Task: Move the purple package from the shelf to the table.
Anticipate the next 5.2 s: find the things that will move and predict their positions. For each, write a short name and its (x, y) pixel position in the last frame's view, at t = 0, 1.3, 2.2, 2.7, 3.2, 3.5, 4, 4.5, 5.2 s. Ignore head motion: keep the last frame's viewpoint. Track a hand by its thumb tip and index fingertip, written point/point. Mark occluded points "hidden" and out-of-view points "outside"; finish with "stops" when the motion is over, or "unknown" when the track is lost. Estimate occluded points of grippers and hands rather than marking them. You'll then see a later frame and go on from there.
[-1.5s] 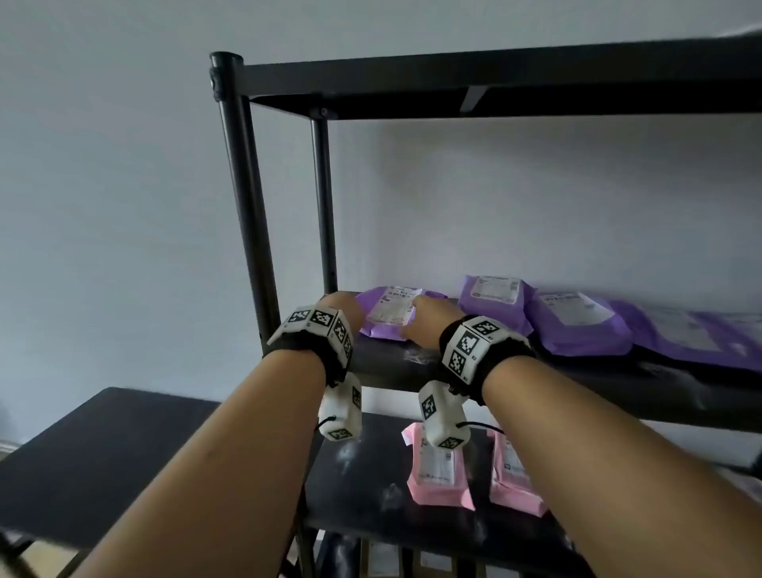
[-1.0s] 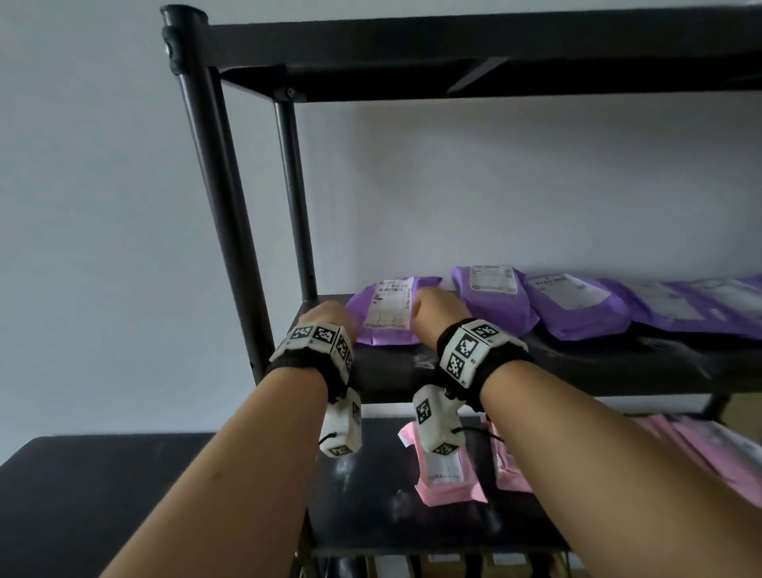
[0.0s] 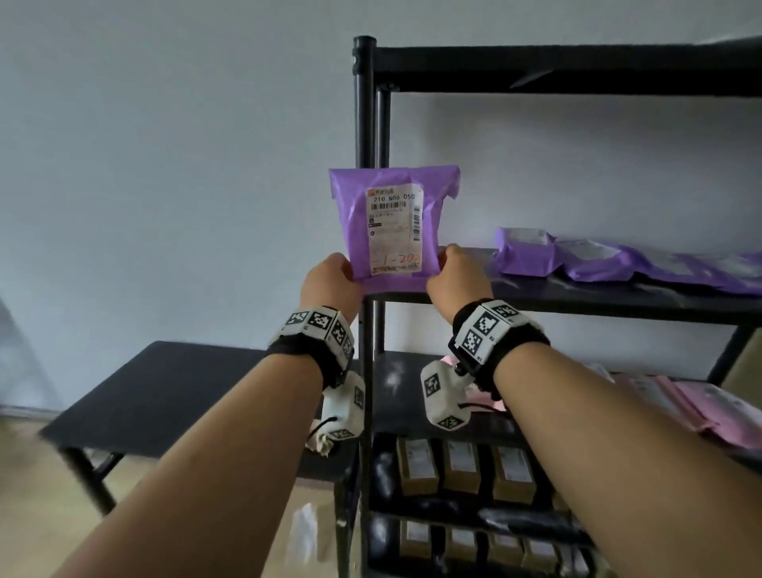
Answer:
purple package with red-marked label: (394, 229) (156, 342) (160, 352) stops
left hand: (356, 276)/(352, 278) (101, 347)/(110, 352) (117, 351)/(123, 356) (147, 342)/(162, 338) (207, 352)/(225, 347) (260, 384)/(278, 382) (377, 355)/(399, 349) (475, 256)/(482, 258) (510, 248)/(504, 253)
right hand: (435, 276)/(437, 262) (166, 340)/(164, 346) (157, 355)/(165, 353) (181, 347)/(192, 346) (235, 366)/(251, 363) (288, 408)/(305, 408) (425, 396)/(443, 397) (526, 297)/(546, 285) (546, 251)/(552, 258)

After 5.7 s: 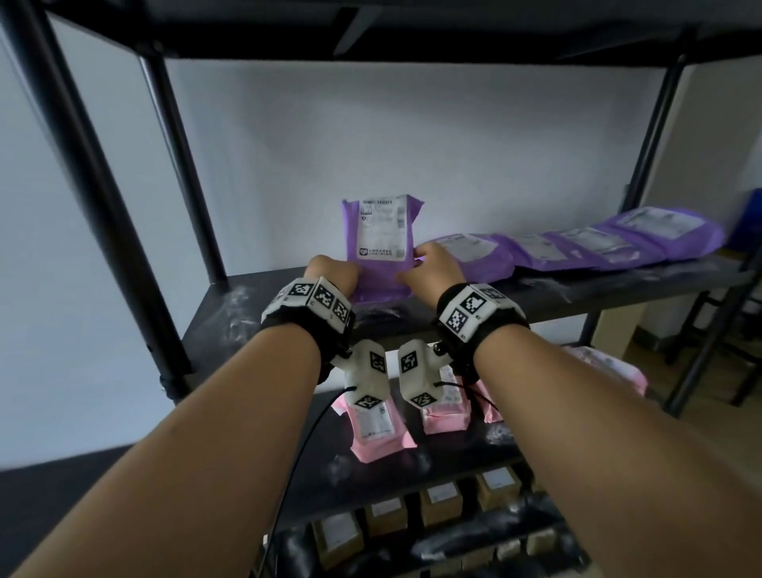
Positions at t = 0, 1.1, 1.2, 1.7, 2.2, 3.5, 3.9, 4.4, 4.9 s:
purple package with white label: (382, 244) outside outside outside outside outside stops
left hand: (357, 271)/(353, 279) outside outside outside outside (39, 532)/(71, 504) (218, 561)/(246, 526) (411, 365)/(429, 342) (443, 257)/(443, 253)
right hand: (398, 279)/(404, 267) outside outside outside outside (74, 555)/(108, 535) outside (471, 462)/(487, 444) (531, 292)/(534, 288)

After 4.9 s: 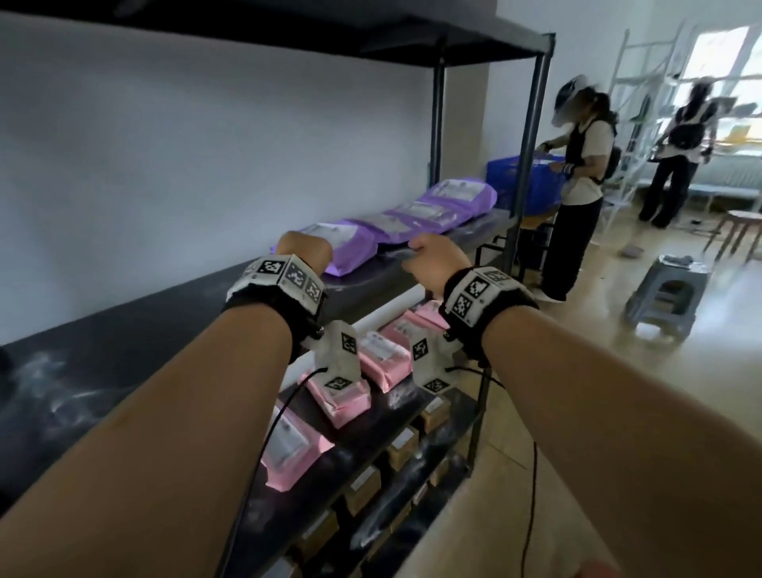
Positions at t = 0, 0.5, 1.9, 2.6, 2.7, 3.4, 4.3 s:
purple package with white label: (337, 244) (335, 245) (82, 332) outside outside outside outside
left hand: (323, 247)/(318, 243) (338, 235)/(323, 231) (31, 564)/(12, 502) unknown
right hand: (408, 262)/(407, 258) (370, 234)/(370, 231) (200, 392)/(172, 371) outside outside outside outside

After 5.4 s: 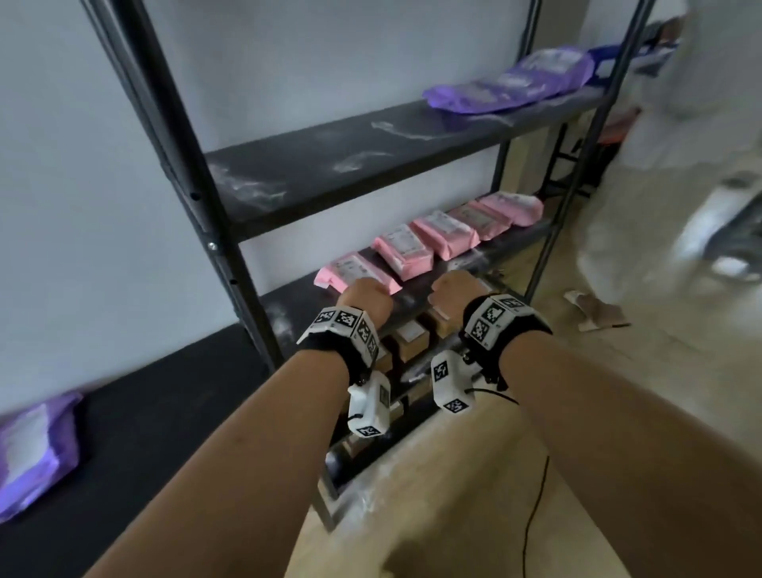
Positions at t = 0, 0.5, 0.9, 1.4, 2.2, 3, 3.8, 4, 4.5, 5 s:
purple package with white label: (467, 97) (467, 97) (467, 97) (471, 100) (444, 59) (233, 196) (83, 392) (91, 403) (103, 398) (111, 407)
left hand: (384, 293)/(388, 293) (470, 142)/(479, 135) (482, 80)/(479, 82) (468, 88)/(455, 95) (436, 86)/(441, 91) (220, 297)/(219, 285) (38, 467)/(49, 458) (46, 469)/(56, 464) (53, 444)/(66, 444) (57, 450)/(44, 446)
right hand: (437, 293)/(440, 291) (517, 163)/(520, 164) (535, 93)/(533, 96) (520, 82)/(514, 81) (493, 77)/(496, 76) (313, 218)/(305, 211) (141, 379)/(137, 377) (143, 381)/(145, 382) (141, 379)/(145, 383) (148, 391)/(147, 394)

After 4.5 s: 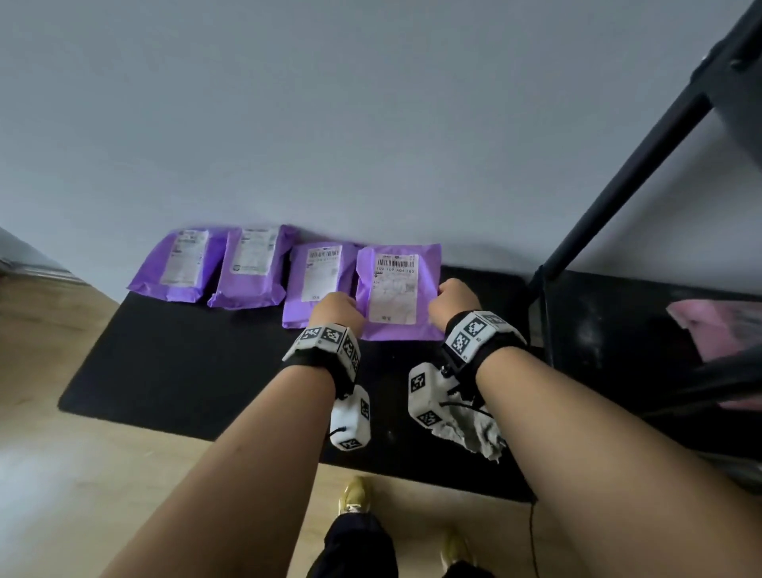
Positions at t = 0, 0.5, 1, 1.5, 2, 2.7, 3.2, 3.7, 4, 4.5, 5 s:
purple package with white label: (398, 291) (387, 288) (371, 285) (368, 292) stops
left hand: (354, 314)/(359, 317) (343, 306)/(334, 292) (310, 305)/(320, 280) (360, 331)/(372, 306) (587, 520)/(585, 477) outside unknown
right hand: (441, 301)/(437, 303) (427, 304)/(422, 303) (401, 302)/(404, 293) (425, 338)/(435, 321) (656, 551)/(654, 526) outside unknown

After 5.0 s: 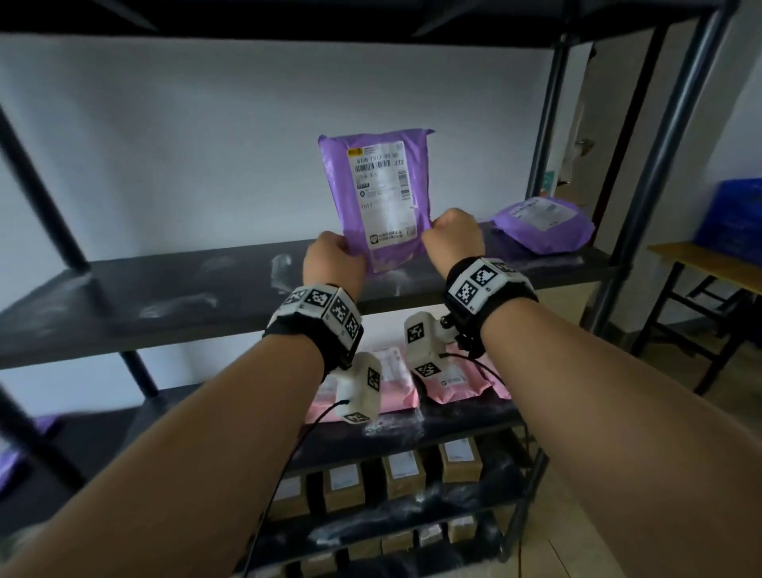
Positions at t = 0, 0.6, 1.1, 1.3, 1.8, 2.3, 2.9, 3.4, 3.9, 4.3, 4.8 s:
purple package with yellow-cornered label: (380, 198) outside outside outside outside (36, 450) (61, 446) (54, 444) (54, 444) (54, 444) hidden
left hand: (356, 256)/(351, 250) outside outside outside outside outside outside/(24, 453) outside/(0, 449) outside (72, 544)/(111, 499) (339, 451)/(358, 428)
right hand: (431, 232)/(430, 241) outside outside outside outside/(15, 469) (39, 461)/(57, 459) (49, 457)/(69, 451) (29, 460)/(67, 442) outside/(39, 500) (148, 534)/(189, 500) (409, 456)/(435, 440)

